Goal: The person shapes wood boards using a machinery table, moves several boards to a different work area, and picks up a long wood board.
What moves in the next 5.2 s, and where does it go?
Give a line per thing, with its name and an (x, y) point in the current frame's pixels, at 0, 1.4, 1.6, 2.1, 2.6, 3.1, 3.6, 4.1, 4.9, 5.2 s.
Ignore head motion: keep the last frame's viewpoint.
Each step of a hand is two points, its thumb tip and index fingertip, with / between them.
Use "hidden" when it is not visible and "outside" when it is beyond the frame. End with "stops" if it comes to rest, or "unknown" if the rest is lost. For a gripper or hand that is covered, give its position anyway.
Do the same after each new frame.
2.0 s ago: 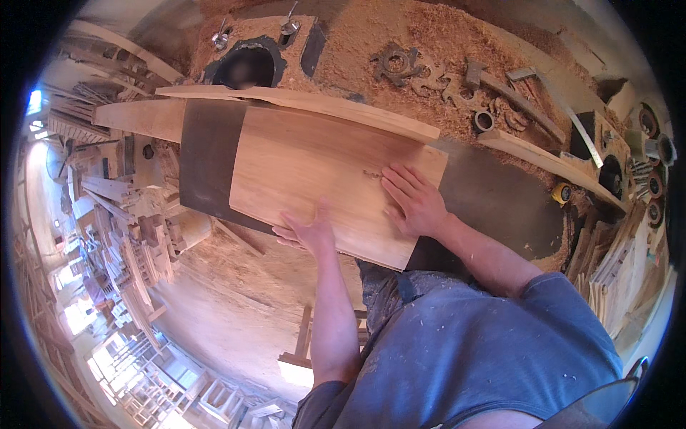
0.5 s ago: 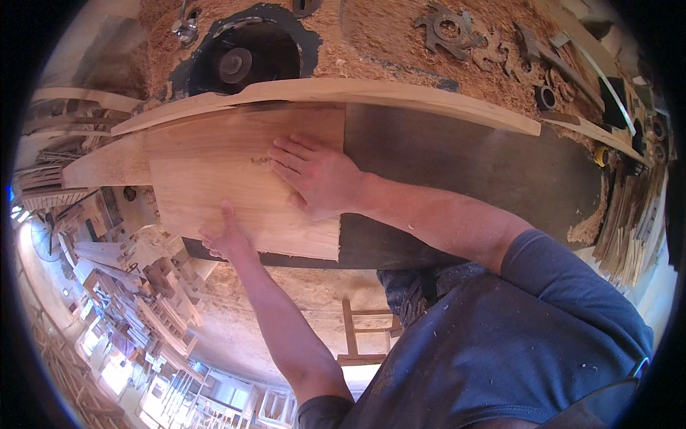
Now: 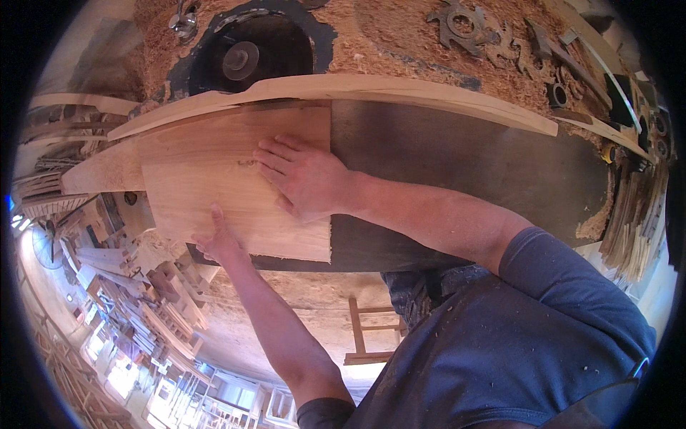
light wooden board with a small knot: (236, 179) (206, 180) (194, 181) (179, 192) (251, 277) (372, 387) (378, 400) (380, 399) (379, 423) (381, 420)
left hand: (217, 204)/(195, 235) (189, 202)/(177, 228) (176, 204)/(170, 220) (207, 246)/(209, 243) (272, 322)/(267, 309) (350, 406)/(355, 397) (352, 413)/(365, 409) (364, 406)/(370, 405) (369, 421)/(378, 423) (372, 420)/(381, 420)
right hand: (283, 198)/(266, 160) (241, 195)/(226, 162) (226, 201)/(211, 167) (228, 238)/(212, 215) (355, 282)/(343, 268) (440, 398)/(431, 391) (440, 408)/(428, 403) (436, 408)/(421, 391) outside/(382, 408) outside/(386, 400)

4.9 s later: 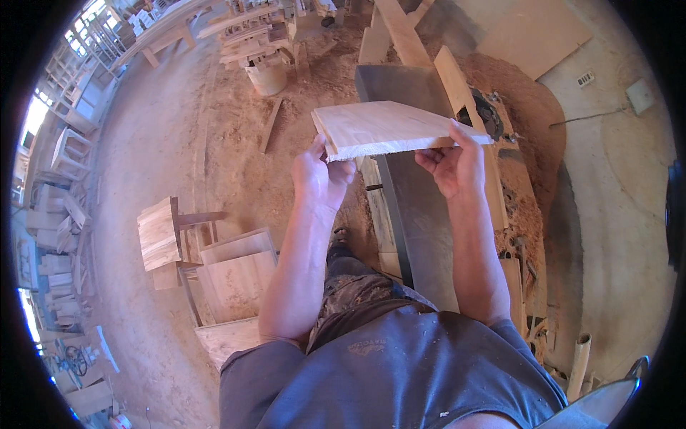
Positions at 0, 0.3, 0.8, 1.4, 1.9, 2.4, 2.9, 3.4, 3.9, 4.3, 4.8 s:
light wooden board with a small knot: (386, 129) (388, 131) (425, 163) (481, 290) (464, 417) (466, 420) (455, 424) outside outside outside outside
left hand: (319, 135)/(337, 138) (322, 138)/(337, 143) (356, 152)/(370, 153) (457, 195)/(460, 203) (488, 360)/(476, 358) (515, 359)/(507, 352) (500, 347)/(495, 340) (486, 368)/(478, 367) (446, 423)/(448, 408) outside outside
right hand: (454, 123)/(437, 127) (453, 128)/(437, 131) (481, 194)/(478, 175) (468, 363)/(486, 351) outside outside outside outside outside outside outside

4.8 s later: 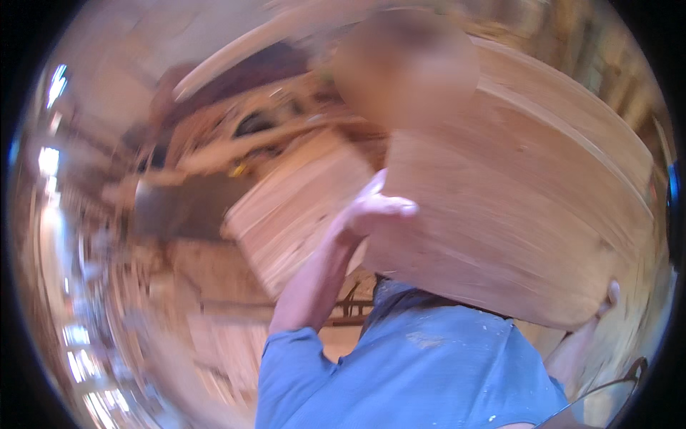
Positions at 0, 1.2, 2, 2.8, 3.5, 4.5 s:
light wooden board with a small knot: (504, 209) (605, 223) (650, 186) (660, 157) (648, 155) hidden
small stack of wooden boards: (509, 193) (615, 217) (655, 183) (662, 154) (648, 151) hidden
left hand: (403, 206)/(402, 165) (598, 170)/(591, 181) (645, 149)/(640, 157) (654, 136)/(652, 139) (648, 151)/(644, 148) (636, 239)/(631, 244)
right hand: (583, 273)/(577, 258) (607, 294)/(606, 300) (655, 226)/(654, 226) unknown

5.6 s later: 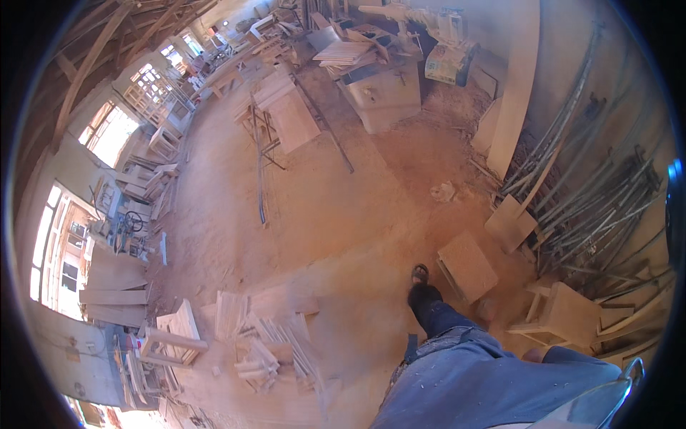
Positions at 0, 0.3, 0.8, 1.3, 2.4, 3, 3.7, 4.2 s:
tall stack of wooden boards with dark knots: (345, 56) (345, 56) (345, 56) (345, 56) (354, 46) (350, 43) (343, 54) (338, 47)
left hand: (357, 385)/(358, 375) (342, 324)/(355, 316) (336, 205)/(352, 211) (315, 140)/(319, 145) (334, 77)/(343, 80) (332, 81)/(341, 84) (324, 83)/(332, 85) (324, 86)/(332, 87)
right hand: (521, 359)/(523, 359) (484, 279)/(487, 278) (429, 145)/(425, 146) (419, 124)/(419, 125) (397, 69)/(396, 72) (378, 59)/(376, 62) (398, 78)/(396, 82) (379, 58)/(377, 64)

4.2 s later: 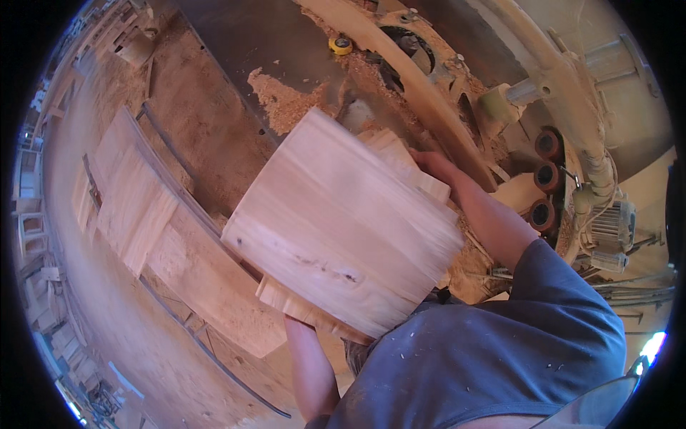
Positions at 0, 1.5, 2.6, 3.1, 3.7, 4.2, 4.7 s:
tall stack of wooden boards with dark knots: (341, 227) (386, 302) outside outside outside outside outside
left hand: (275, 279)/(289, 261) (406, 354)/(394, 345) outside outside outside outside outside
right hand: (411, 150)/(397, 162) (334, 148)/(324, 163) outside outside outside outside outside

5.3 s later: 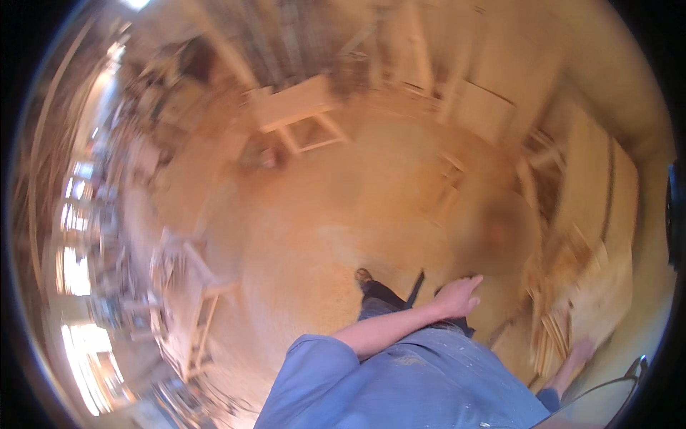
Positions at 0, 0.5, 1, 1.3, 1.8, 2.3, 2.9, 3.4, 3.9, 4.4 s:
left hand: (476, 302)/(477, 277) (290, 241)/(287, 233) (242, 285)/(243, 288) (250, 279)/(253, 281) (181, 228)/(182, 233) (184, 201)/(186, 204) (173, 167)/(175, 172) (173, 153)/(176, 157) (162, 155)/(165, 160) (149, 153)/(153, 156)
right hand: (581, 341)/(584, 340) (385, 232)/(390, 221) (287, 188)/(291, 187) (235, 174)/(238, 172) (246, 161)/(250, 161) (199, 121)/(203, 118) (193, 113)/(196, 112) (168, 107)/(169, 106) (151, 119)/(152, 120) (144, 127)/(147, 128)

